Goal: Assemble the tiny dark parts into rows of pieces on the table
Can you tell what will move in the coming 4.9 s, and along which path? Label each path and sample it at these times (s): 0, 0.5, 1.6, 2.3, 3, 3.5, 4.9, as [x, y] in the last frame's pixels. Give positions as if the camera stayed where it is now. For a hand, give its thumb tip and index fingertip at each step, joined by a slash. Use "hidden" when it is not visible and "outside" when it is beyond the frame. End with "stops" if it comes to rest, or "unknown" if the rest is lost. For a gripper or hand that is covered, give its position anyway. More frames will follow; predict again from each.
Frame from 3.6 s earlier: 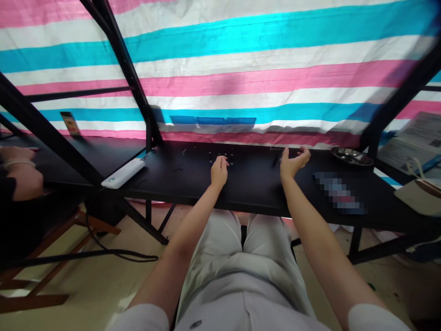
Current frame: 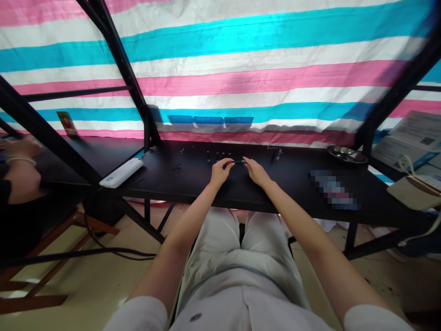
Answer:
small dark bolt: [273, 157] [273, 157] [273, 157] [273, 157] [273, 157] [273, 158] [240, 164]
left hand: [234, 164]/[234, 162] [235, 165]/[235, 163] [235, 163]/[235, 164] [223, 158]/[229, 163] [224, 158]/[229, 165] [225, 159]/[230, 165] [230, 163]/[234, 160]
right hand: [246, 165]/[241, 157] [245, 165]/[241, 157] [243, 166]/[240, 161] [235, 164]/[235, 163] [240, 164]/[242, 161] [273, 163]/[283, 160] [245, 166]/[245, 167]

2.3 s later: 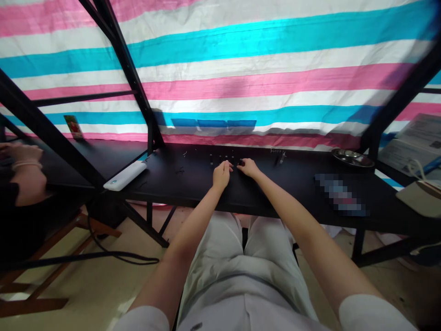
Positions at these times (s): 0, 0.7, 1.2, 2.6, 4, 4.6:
small dark bolt: [276, 161] [276, 161] [277, 161] [244, 168] [244, 167] [245, 163]
left hand: [227, 161]/[232, 167] [227, 162]/[233, 168] [228, 162]/[233, 169] [234, 166]/[237, 163] [239, 168]/[237, 165] [236, 169]/[237, 167]
right hand: [238, 167]/[238, 166] [243, 168]/[245, 164] [277, 166]/[287, 163] [248, 170]/[248, 170] [247, 167]/[247, 166] [244, 166]/[245, 166]

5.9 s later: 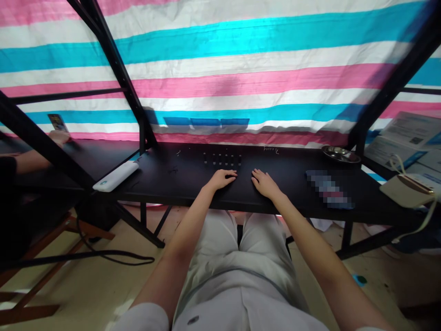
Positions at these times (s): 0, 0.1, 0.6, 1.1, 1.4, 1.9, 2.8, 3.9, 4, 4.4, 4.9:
small dark bolt: [240, 161] [240, 161] [240, 161] [240, 161] [240, 161] [239, 162] [237, 169] [239, 165] [239, 166] [236, 172] [254, 158]
left hand: [235, 179]/[238, 176] [235, 179]/[238, 176] [235, 179]/[238, 176] [235, 179]/[238, 176] [235, 179]/[238, 176] [234, 179]/[238, 176] [236, 175]/[235, 164] [231, 168]/[229, 167] [232, 170]/[230, 169] [236, 175]/[236, 172] [234, 173]/[235, 173]

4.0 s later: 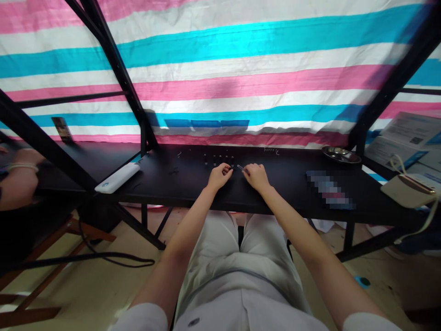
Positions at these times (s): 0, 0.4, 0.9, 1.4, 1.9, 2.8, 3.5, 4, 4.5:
small dark bolt: [233, 161] [233, 161] [233, 161] [233, 161] [233, 161] [233, 161] [233, 161] [233, 160] [243, 165]
small dark bolt: [239, 167] [236, 173] [254, 159] [259, 159] stops
left hand: [232, 171]/[231, 170] [236, 176]/[236, 173] [235, 174]/[236, 174] [235, 175]/[236, 176] [235, 175]/[236, 177] [234, 175]/[236, 176] [233, 169]/[233, 156] [235, 163]/[236, 160] [239, 166]/[242, 163]
right hand: [244, 171]/[244, 172] [237, 177]/[239, 177] [252, 162]/[253, 165] [258, 160]/[259, 161] [261, 164]/[260, 164] [263, 168]/[266, 167] [253, 171]/[255, 174] [252, 171]/[254, 174] [247, 169]/[244, 163]

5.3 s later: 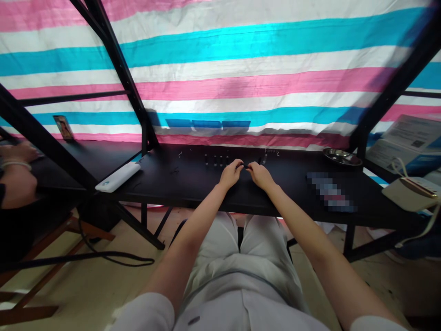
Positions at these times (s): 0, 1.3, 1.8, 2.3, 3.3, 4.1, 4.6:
small dark bolt: [245, 166] [245, 167] [245, 165] [245, 169] [261, 162] stops
right hand: [247, 169]/[247, 168] [248, 170]/[249, 171] [248, 168]/[247, 168] [245, 174]/[245, 173] [259, 164]/[260, 165] [262, 166]/[263, 167] [261, 167]/[264, 167]

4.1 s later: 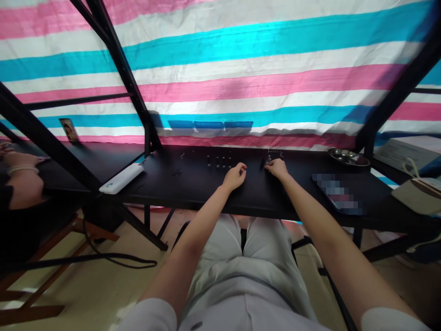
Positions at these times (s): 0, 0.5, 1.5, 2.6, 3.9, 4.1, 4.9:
small dark bolt: [229, 162] [229, 162] [230, 162] [230, 166] [247, 167] stops
left hand: [244, 172]/[246, 169] [241, 171]/[244, 167] [233, 169]/[234, 160] [231, 168]/[226, 167] [242, 168]/[243, 164] [243, 169]/[243, 167] [241, 167]/[243, 169]
right hand: [266, 167]/[267, 167] [265, 168]/[268, 167] [255, 176]/[258, 180] [254, 176]/[257, 181] [255, 166]/[254, 172] stops

